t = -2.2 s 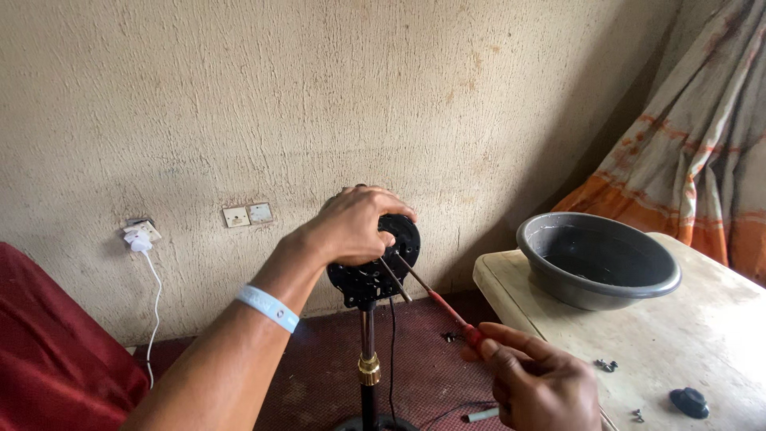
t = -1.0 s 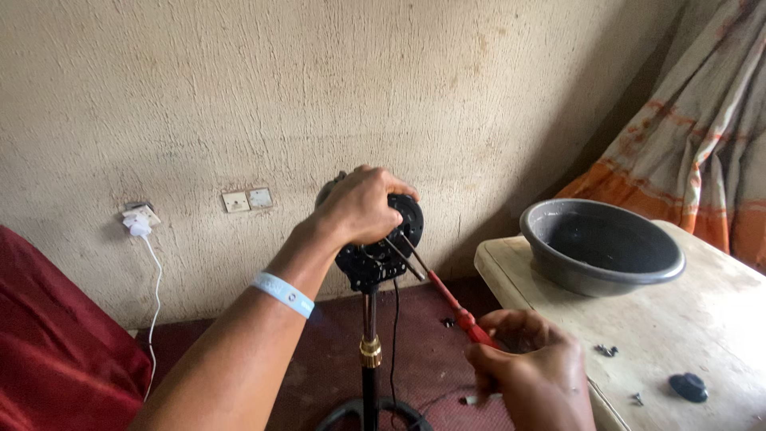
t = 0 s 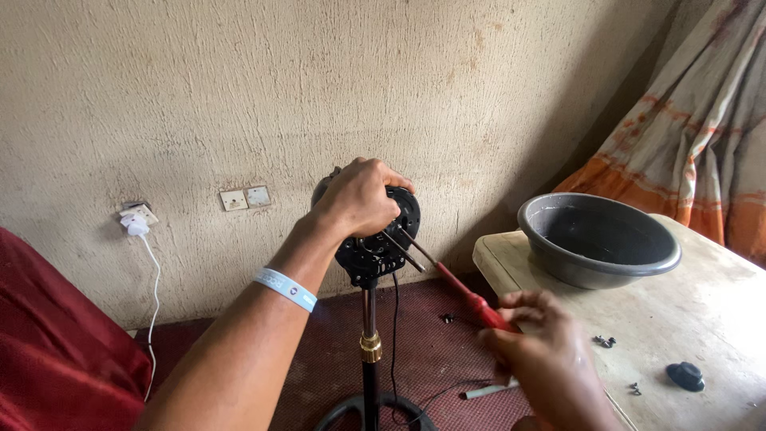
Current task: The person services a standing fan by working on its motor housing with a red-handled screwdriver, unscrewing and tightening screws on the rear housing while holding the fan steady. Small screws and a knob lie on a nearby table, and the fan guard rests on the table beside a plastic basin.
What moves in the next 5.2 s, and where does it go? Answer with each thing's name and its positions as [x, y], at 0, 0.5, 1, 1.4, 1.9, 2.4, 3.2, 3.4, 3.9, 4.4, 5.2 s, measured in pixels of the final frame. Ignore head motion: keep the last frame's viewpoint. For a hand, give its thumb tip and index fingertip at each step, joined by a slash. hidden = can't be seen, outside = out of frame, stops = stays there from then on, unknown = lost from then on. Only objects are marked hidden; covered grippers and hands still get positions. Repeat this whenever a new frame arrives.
red-handled screwdriver: [460, 286] [458, 287] [461, 285] [457, 279] [459, 276] [463, 268] [474, 267] [467, 260] [464, 261] [470, 249] [470, 253]
left hand: [376, 209]/[405, 196] [377, 205]/[406, 193] [385, 208]/[409, 195] [385, 208]/[410, 192] [378, 202]/[411, 191] [380, 199]/[409, 191] [396, 201]/[414, 186] [395, 201]/[412, 189] [397, 202]/[414, 187] [393, 204]/[409, 191] [385, 201]/[406, 188]
right hand: [489, 332]/[499, 314] [487, 334]/[503, 314] [484, 326]/[496, 303] [488, 293]/[478, 301] [490, 295]/[500, 328] [511, 284]/[510, 310] [504, 295]/[510, 275] [492, 286]/[506, 284] [487, 285]/[494, 275] [491, 266]/[501, 249] [486, 286]/[501, 236]

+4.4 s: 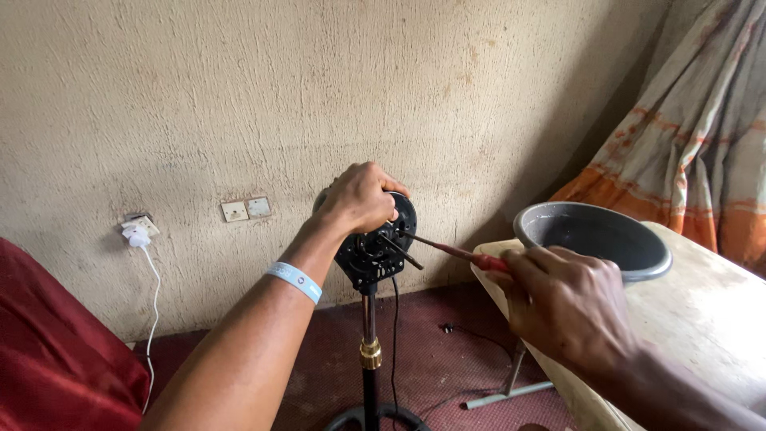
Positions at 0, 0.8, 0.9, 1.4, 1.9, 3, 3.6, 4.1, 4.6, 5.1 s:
left hand: [392, 213]/[407, 200] [384, 210]/[404, 198] [388, 210]/[406, 197] [386, 208]/[402, 197] [389, 212]/[402, 200] [388, 208]/[403, 198] [376, 206]/[399, 201] [378, 227]/[399, 234] [391, 223]/[396, 226] [390, 233]/[392, 235]
right hand: [487, 271]/[497, 255] [483, 291]/[497, 242] [493, 283]/[494, 263] [483, 290]/[481, 284] [489, 288]/[487, 270] [490, 276]/[492, 274] [491, 276]/[494, 307] [483, 273]/[490, 268] [505, 275]/[513, 251] [507, 276]/[506, 260]

